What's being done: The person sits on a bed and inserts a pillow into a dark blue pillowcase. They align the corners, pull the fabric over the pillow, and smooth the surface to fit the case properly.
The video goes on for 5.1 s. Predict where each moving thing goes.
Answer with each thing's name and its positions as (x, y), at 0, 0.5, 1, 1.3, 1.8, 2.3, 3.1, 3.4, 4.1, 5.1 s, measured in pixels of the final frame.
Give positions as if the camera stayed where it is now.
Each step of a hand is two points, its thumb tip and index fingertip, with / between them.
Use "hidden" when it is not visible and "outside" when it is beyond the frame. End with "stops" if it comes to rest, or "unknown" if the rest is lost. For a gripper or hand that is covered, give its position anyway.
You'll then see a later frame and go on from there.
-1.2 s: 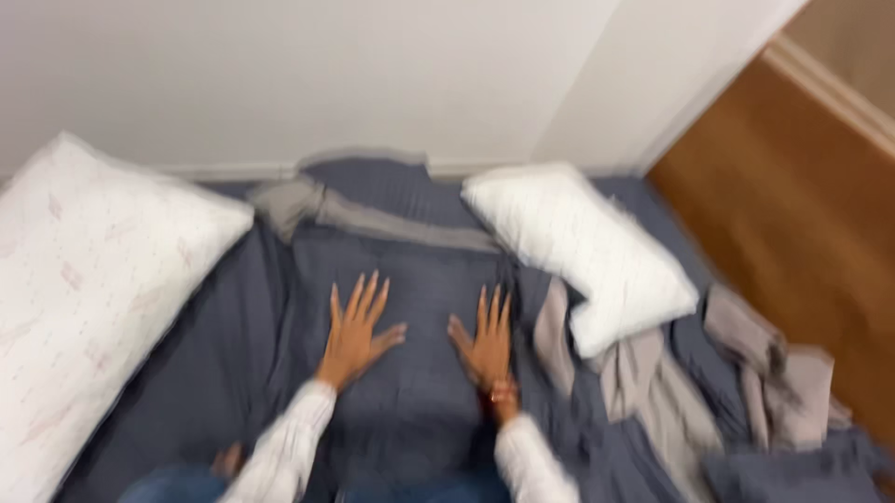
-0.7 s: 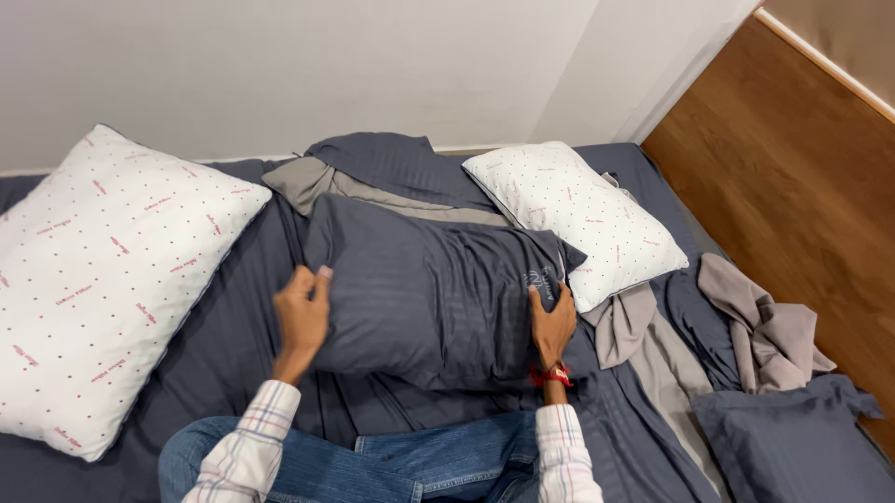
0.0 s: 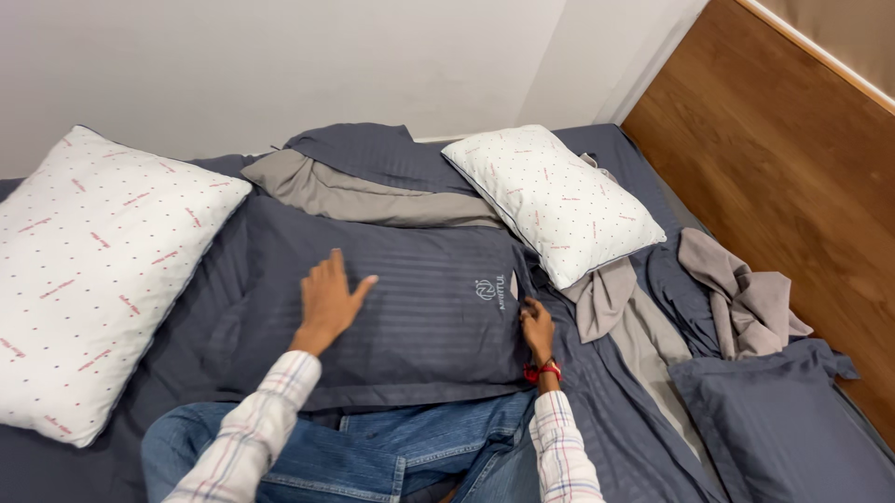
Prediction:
pillow in dark blue striped pillowcase with logo: (380, 307) (345, 314) (375, 294) (373, 291) (375, 297) (384, 298) (373, 308) (377, 304) (363, 302) (350, 289)
left hand: (374, 278)/(335, 250) (505, 264)/(490, 250) (510, 227)/(502, 229) (501, 235)/(511, 223) (505, 237)/(524, 226) (515, 312)/(512, 295) (514, 328)/(511, 317) (512, 346)/(519, 340) (509, 244)/(507, 243) (523, 233)/(504, 229)
right hand: (523, 306)/(526, 293) (507, 277)/(518, 266) (528, 263)/(535, 260) (528, 265)/(531, 265) (517, 291)/(518, 281) (513, 319)/(518, 310) (521, 348)/(531, 349) (519, 351)/(518, 350) (523, 359)/(526, 360) (527, 365)/(538, 369)

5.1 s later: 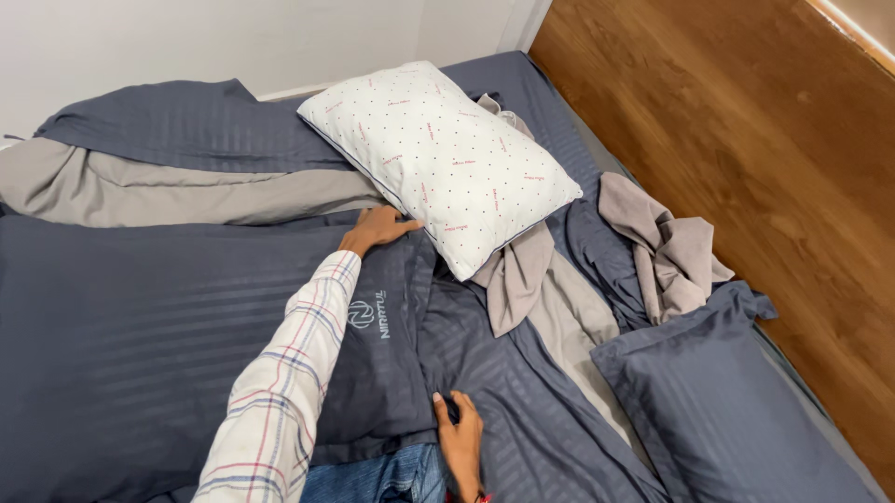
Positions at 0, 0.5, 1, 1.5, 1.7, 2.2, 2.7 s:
pillow in dark blue striped pillowcase with logo: (189, 342) (208, 346) (205, 361) (234, 367) (235, 363) (239, 361) (248, 347)
left hand: (421, 224)/(399, 219) (414, 173)/(399, 165) (269, 346)/(246, 311) (169, 364)/(125, 307) (172, 358)/(131, 303) (150, 377)/(107, 324) (247, 297)/(218, 250)
right hand: (437, 393)/(452, 390) (459, 379)/(475, 375) (372, 353)/(388, 322) (312, 328)/(338, 282) (316, 326)/(341, 282) (341, 349)/(368, 305) (265, 286)/(290, 240)

